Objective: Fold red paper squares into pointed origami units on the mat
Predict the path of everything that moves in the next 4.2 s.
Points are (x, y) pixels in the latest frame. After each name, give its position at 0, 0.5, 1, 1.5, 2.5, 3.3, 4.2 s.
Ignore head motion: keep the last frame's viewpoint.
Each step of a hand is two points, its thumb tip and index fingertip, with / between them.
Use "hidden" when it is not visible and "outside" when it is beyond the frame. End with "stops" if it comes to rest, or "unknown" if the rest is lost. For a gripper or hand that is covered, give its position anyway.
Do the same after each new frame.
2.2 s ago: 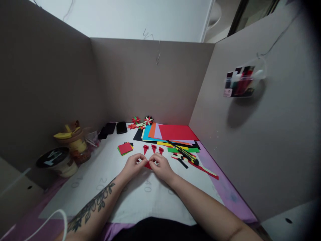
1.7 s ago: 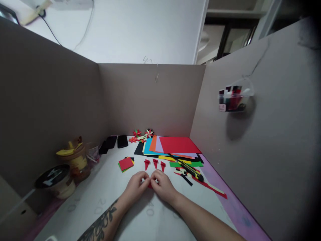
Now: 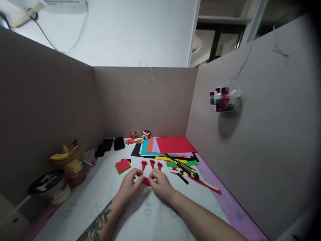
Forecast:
small red paper square: (146, 181) (146, 183) (141, 172) (143, 173) (144, 174) (144, 171) (146, 180)
left hand: (142, 176)/(142, 177) (144, 177)/(144, 181) (136, 168)/(135, 174) (137, 168)/(137, 173) (142, 176)/(143, 177) (142, 176)/(141, 168) (144, 188)/(149, 192)
right hand: (151, 179)/(150, 182) (150, 179)/(149, 183) (153, 178)/(151, 172) (153, 178)/(150, 168) (154, 175)/(153, 169) (151, 180)/(146, 180) (151, 185)/(149, 189)

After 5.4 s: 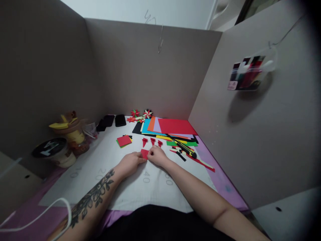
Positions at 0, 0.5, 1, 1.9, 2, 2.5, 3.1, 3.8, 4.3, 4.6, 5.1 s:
left hand: (142, 163)/(149, 163) (144, 163)/(147, 164) (143, 165)/(145, 165) (137, 158)/(143, 157) (138, 158)/(143, 158) (142, 159)/(143, 162) (143, 155)/(141, 158) (142, 156)/(140, 157) (135, 156)/(139, 154) (134, 156)/(140, 155) (138, 147)/(141, 146)
right hand: (149, 155)/(150, 157) (149, 155)/(150, 157) (149, 155)/(150, 155) (151, 157)/(145, 159) (151, 157)/(145, 159) (149, 161)/(143, 162) (150, 160)/(144, 161) (149, 161)/(143, 163) (147, 163)/(138, 159) (152, 158)/(148, 161) (152, 154)/(148, 155)

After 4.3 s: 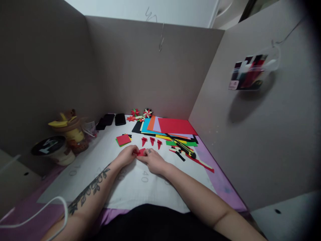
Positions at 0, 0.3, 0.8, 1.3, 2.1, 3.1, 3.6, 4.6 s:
small red paper square: (141, 153) (142, 154) (145, 153) (148, 152) (147, 145) (147, 148) (147, 149) (147, 152)
left hand: (134, 155)/(138, 154) (133, 155)/(139, 154) (137, 146)/(140, 145) (143, 152)/(141, 150) (144, 152)/(143, 149) (144, 150)/(141, 152) (145, 150)/(144, 148) (145, 152)/(147, 153)
right hand: (146, 162)/(137, 158) (150, 158)/(147, 160) (151, 154)/(147, 154) (154, 148)/(150, 144) (152, 148)/(152, 148) (152, 147)/(155, 150) (150, 149)/(154, 152) (150, 150)/(153, 153)

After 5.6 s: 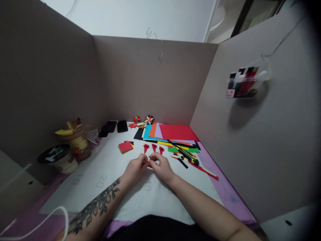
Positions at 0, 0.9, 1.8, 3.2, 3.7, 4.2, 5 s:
small red paper square: (148, 163) (152, 160) (146, 166) (149, 159) (151, 155) (147, 156) (146, 164)
left hand: (148, 163)/(147, 163) (146, 158)/(146, 158) (148, 159)/(147, 156) (146, 160)/(148, 162) (147, 156)/(148, 155) (147, 158)/(146, 154) (147, 172)/(149, 173)
right hand: (152, 161)/(149, 160) (156, 154)/(158, 154) (150, 160)/(149, 158) (153, 158)/(152, 157) (154, 157)/(151, 158) (151, 162)/(146, 160) (152, 164)/(148, 167)

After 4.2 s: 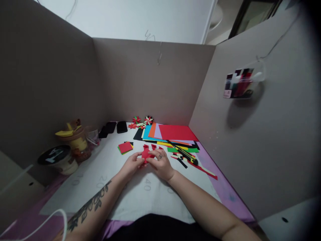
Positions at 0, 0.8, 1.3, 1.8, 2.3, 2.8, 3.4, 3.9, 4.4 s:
small red paper square: (146, 156) (145, 164) (145, 164) (144, 164) (144, 164) (144, 164) (144, 164) (145, 164) (142, 162)
left hand: (146, 158)/(146, 154) (146, 172)/(149, 173) unknown
right hand: (150, 162)/(146, 160) (151, 164)/(148, 167) (148, 163)/(148, 164) (148, 162)/(148, 163) (148, 161)/(148, 162) (147, 160)/(148, 162) (147, 160)/(148, 159) (152, 155)/(149, 154) (151, 165)/(143, 164)

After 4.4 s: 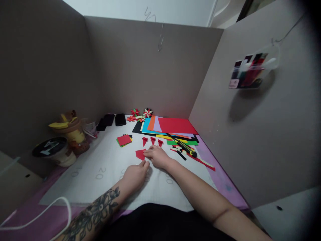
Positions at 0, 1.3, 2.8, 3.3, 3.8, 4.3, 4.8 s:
left hand: (141, 172)/(146, 169) (139, 159)/(143, 161) (137, 159)/(143, 161) (141, 157)/(142, 158) (143, 154)/(141, 155) stops

